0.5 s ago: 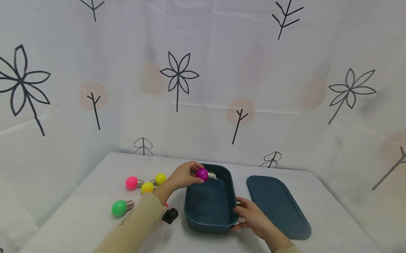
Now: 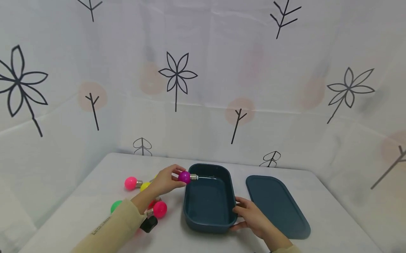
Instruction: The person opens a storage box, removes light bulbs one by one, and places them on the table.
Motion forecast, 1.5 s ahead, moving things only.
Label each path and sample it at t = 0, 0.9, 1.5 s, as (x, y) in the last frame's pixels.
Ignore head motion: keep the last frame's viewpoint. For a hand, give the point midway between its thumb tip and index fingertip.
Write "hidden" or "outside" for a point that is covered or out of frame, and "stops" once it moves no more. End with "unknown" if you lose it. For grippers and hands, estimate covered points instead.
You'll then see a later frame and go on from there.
purple light bulb: (187, 177) (168, 188) hidden
left hand: (191, 178) (172, 189) unknown

